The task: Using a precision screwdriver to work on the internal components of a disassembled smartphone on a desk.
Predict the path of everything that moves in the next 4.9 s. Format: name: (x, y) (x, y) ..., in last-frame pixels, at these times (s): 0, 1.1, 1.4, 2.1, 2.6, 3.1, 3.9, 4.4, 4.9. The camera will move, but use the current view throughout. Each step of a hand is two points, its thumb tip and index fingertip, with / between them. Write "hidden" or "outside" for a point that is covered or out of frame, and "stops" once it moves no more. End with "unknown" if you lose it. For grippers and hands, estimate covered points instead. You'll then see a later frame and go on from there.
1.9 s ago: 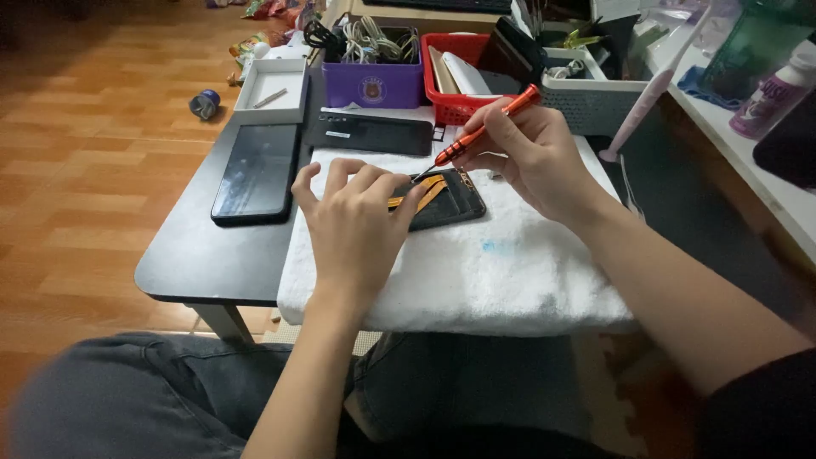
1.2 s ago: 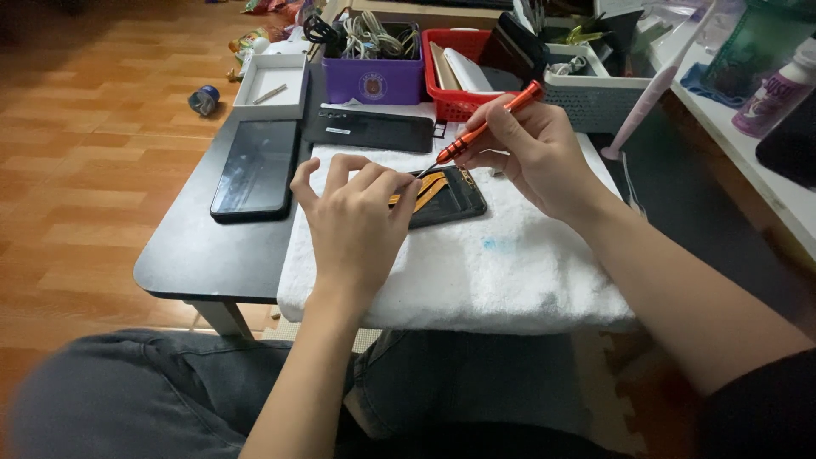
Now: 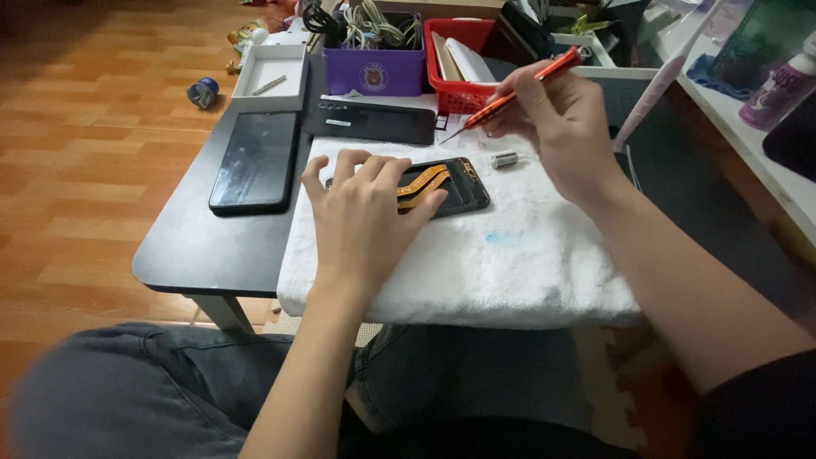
red precision screwdriver: (513, 97) (499, 110) (490, 111) (463, 106) (468, 105) (472, 107) (471, 104) (479, 107) (480, 107)
left hand: (441, 192)/(408, 170) (451, 209)/(407, 172) stops
right hand: (521, 78)/(499, 92) (487, 102)/(507, 80) (474, 110)/(496, 80) (461, 108)/(460, 57) (442, 110)/(471, 59) (453, 114)/(477, 61) (449, 110)/(471, 56) (462, 112)/(487, 61) (466, 112)/(491, 62)

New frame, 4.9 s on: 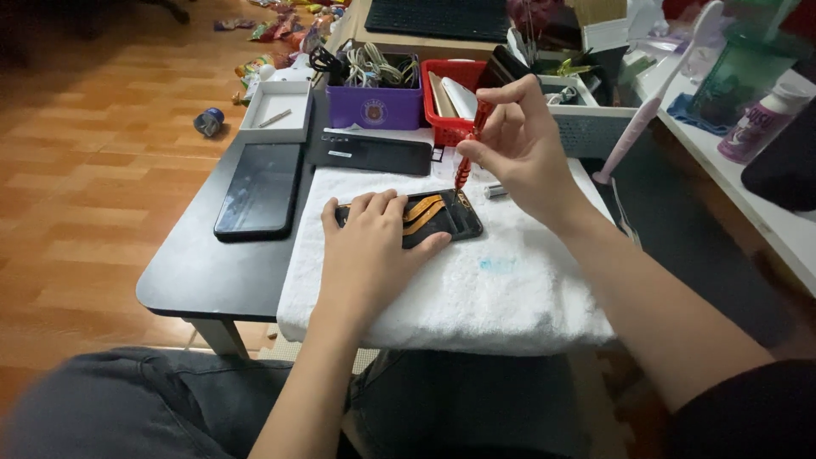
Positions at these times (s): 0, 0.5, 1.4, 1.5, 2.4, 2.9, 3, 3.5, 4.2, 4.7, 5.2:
right hand: (459, 149)/(481, 105) (467, 144)/(472, 99) (466, 150)/(475, 92) (466, 148)/(482, 90) (449, 153)/(471, 104) (459, 151)/(473, 102) (455, 154)/(472, 104) (468, 149)/(474, 91) (462, 146)/(470, 93) (464, 144)/(472, 91) (453, 148)/(474, 98)

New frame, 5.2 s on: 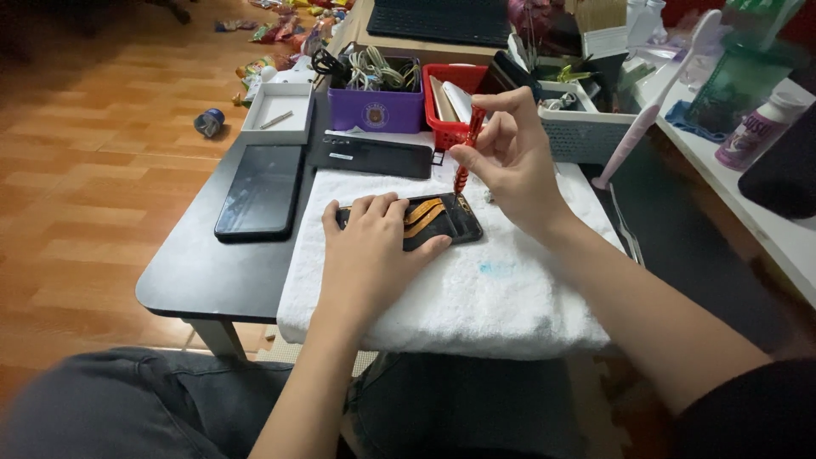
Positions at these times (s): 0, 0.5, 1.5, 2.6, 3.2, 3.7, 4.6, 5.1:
red precision screwdriver: (468, 149) (469, 148) (464, 151) (591, 105) (573, 111) (568, 110) (492, 144) (490, 147)
right hand: (455, 152)/(476, 102) (460, 155)/(473, 101) (456, 156)/(470, 111) (583, 85)/(632, 62) (561, 93)/(609, 66) (559, 98)/(604, 72) (484, 139)/(513, 99) (478, 147)/(505, 104)

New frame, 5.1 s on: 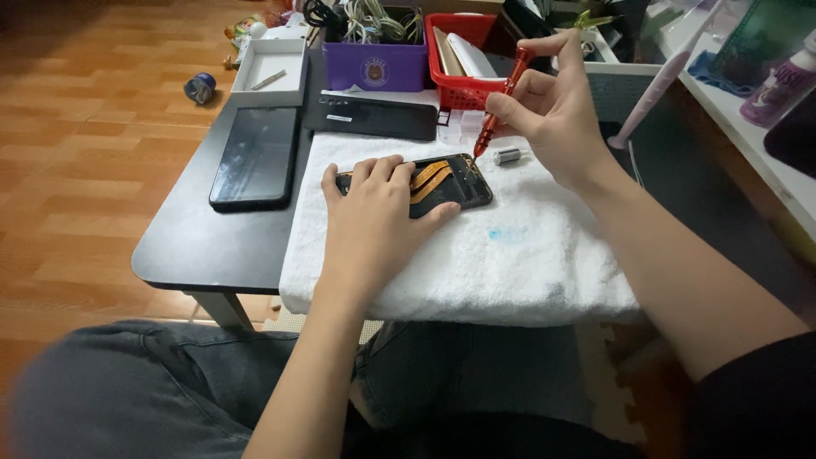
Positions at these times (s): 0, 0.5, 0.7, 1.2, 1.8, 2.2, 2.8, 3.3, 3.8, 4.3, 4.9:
red precision screwdriver: (501, 103) (499, 104) (498, 104) (492, 106) (476, 113) (483, 110) (484, 110) (486, 108) (488, 106) stops
right hand: (488, 103)/(519, 53) (486, 103)/(518, 55) (487, 102)/(518, 53) (481, 105)/(510, 54) (467, 119)/(479, 61) (468, 117)/(490, 60) (480, 112)/(496, 58) (489, 114)/(494, 54) (487, 111)/(500, 57) (477, 120)/(505, 60) (483, 116)/(509, 61)

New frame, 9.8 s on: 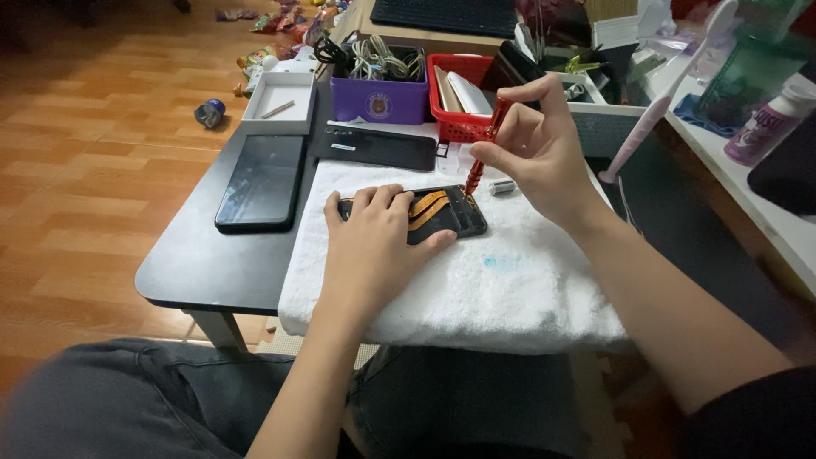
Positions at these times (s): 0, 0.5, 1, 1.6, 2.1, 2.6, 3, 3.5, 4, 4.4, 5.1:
red precision screwdriver: (486, 145) (481, 145) (483, 148) (477, 144) (475, 147) (474, 148) (474, 151) (549, 100) (586, 103) stops
right hand: (472, 151)/(499, 101) (485, 146)/(490, 102) (463, 155)/(494, 106) (477, 151)/(482, 99) (462, 160)/(479, 107) (471, 155)/(480, 105) (465, 161)/(482, 110) (539, 80)/(592, 47) (574, 85)/(629, 63) (568, 88)/(619, 64) (570, 86)/(622, 62)

